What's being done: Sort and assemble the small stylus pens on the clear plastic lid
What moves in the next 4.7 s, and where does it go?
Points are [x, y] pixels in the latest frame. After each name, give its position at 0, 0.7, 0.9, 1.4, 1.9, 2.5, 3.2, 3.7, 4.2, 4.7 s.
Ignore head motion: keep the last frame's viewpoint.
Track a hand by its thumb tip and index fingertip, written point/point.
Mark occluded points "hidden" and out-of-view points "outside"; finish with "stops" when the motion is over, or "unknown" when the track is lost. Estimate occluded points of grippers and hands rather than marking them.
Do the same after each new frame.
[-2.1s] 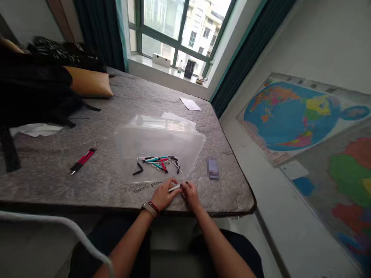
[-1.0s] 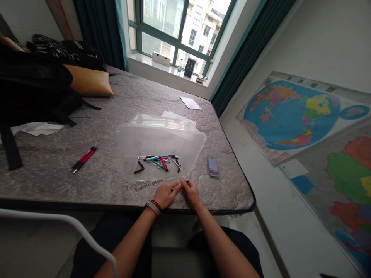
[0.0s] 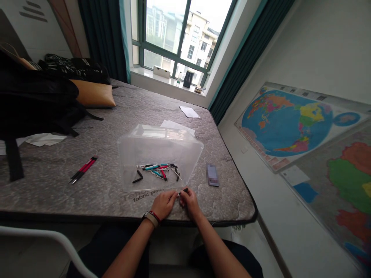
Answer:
black pen grip section: [185, 190] [187, 188] [193, 187] [188, 189] [190, 190] [185, 190] [182, 188] [181, 176] stops
left hand: [177, 193]/[176, 202] [176, 198]/[177, 197] [175, 196]/[174, 196] [175, 196]/[175, 192] [175, 195]/[173, 194] [172, 194]/[171, 192] [172, 194]/[172, 192] [172, 194]/[171, 192] [174, 195]/[173, 194] [172, 193]/[171, 192]
right hand: [182, 192]/[182, 194] [186, 190]/[185, 192] [193, 187]/[191, 188] [190, 192]/[190, 189] [188, 191]/[192, 194] [184, 192]/[186, 195] [183, 196]/[183, 194] [176, 191]/[176, 177] [180, 188]/[178, 191] [181, 190]/[178, 191]

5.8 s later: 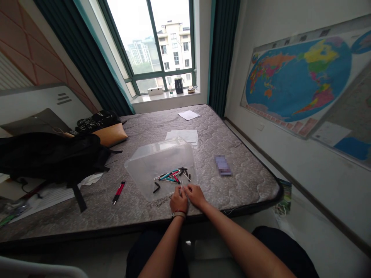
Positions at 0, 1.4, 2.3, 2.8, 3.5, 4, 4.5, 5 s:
white pen barrel: [180, 189] [186, 190] [179, 192] [178, 191] [167, 182] [161, 174] hidden hidden
left hand: [182, 189]/[182, 189] [187, 190]/[187, 190] [176, 191]/[179, 191] [175, 191]/[180, 192] [162, 176]/[167, 175] [161, 171]/[164, 169] unknown
right hand: [184, 187]/[187, 194] [187, 184]/[188, 188] [187, 181]/[187, 183] [186, 193]/[187, 201] [188, 189]/[189, 194] stops

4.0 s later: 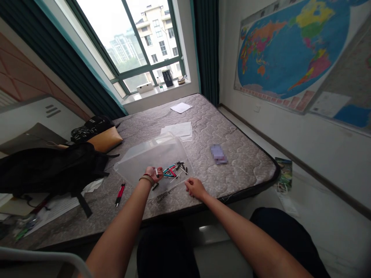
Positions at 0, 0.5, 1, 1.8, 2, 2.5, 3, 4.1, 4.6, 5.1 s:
white pen barrel: [157, 172] hidden hidden hidden hidden [163, 179] stops
red stylus pen with black grip: [121, 195] [121, 195] [121, 195] [121, 195] [121, 195] [121, 195] [121, 195] [120, 193] [156, 196] hidden

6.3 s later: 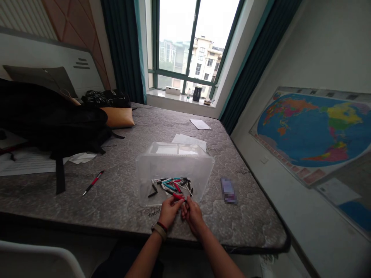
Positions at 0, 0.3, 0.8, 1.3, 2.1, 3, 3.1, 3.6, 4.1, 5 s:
red stylus pen with black grip: [179, 198] [178, 199] [177, 197] [176, 196] [177, 196] [175, 194] [172, 193] [171, 190] [180, 197] [186, 208]
left hand: [184, 201]/[183, 197] [183, 199]/[181, 201] [183, 198]/[181, 198] [181, 197]/[180, 196] [181, 196]/[179, 195] [179, 194]/[178, 194] [177, 193]/[175, 193] [176, 194]/[177, 192] [181, 201]/[185, 197] [191, 211]/[190, 207]
right hand: [189, 196]/[187, 208] [189, 197]/[187, 210] [188, 199]/[185, 209] [187, 199]/[184, 209] [186, 201]/[183, 205] [185, 200]/[183, 207] [182, 201]/[182, 210] [186, 190]/[183, 186] [186, 186]/[189, 192] [192, 199]/[191, 211]

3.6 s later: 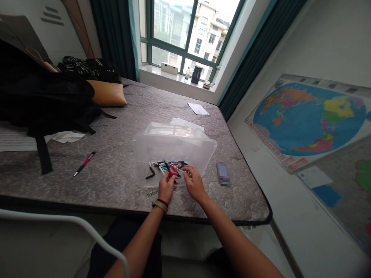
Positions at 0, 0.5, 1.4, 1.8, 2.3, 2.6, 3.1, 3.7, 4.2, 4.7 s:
red stylus pen with black grip: [172, 171] [181, 178] [186, 189] stops
left hand: [176, 175]/[176, 174] [181, 182]/[184, 179] [189, 191]/[188, 188] [188, 189]/[188, 189] [188, 189]/[186, 192] [189, 191]/[186, 189] [188, 189]/[186, 190] [189, 191]/[187, 187] [189, 191]/[185, 188] [185, 187]/[182, 191]
right hand: [186, 172]/[183, 168] [186, 168]/[189, 174] [191, 181]/[189, 192] [191, 181]/[191, 193] [191, 182]/[193, 194] [192, 181]/[194, 192] [192, 181]/[194, 194] [192, 182]/[192, 192] [191, 184]/[190, 189] [190, 185]/[189, 188]

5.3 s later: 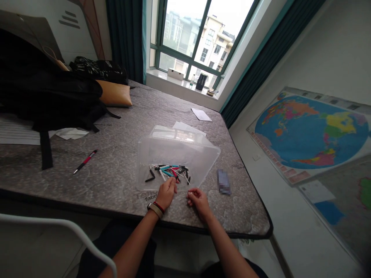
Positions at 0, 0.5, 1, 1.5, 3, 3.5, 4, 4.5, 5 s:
red stylus pen with black grip: [174, 181] [171, 180] [180, 187] [182, 184] [184, 193] stops
left hand: [175, 178]/[179, 184] [172, 175]/[175, 179] [178, 178]/[174, 177] [179, 177]/[178, 176] [188, 195]/[185, 192] [185, 191]/[184, 194] [184, 191]/[182, 195] [185, 192]/[183, 193] [185, 194]/[184, 190]
right hand: [188, 193]/[189, 192] [185, 189]/[188, 180] [185, 189]/[182, 195] [187, 188]/[184, 193] [190, 189]/[189, 195] [189, 189]/[188, 193] stops

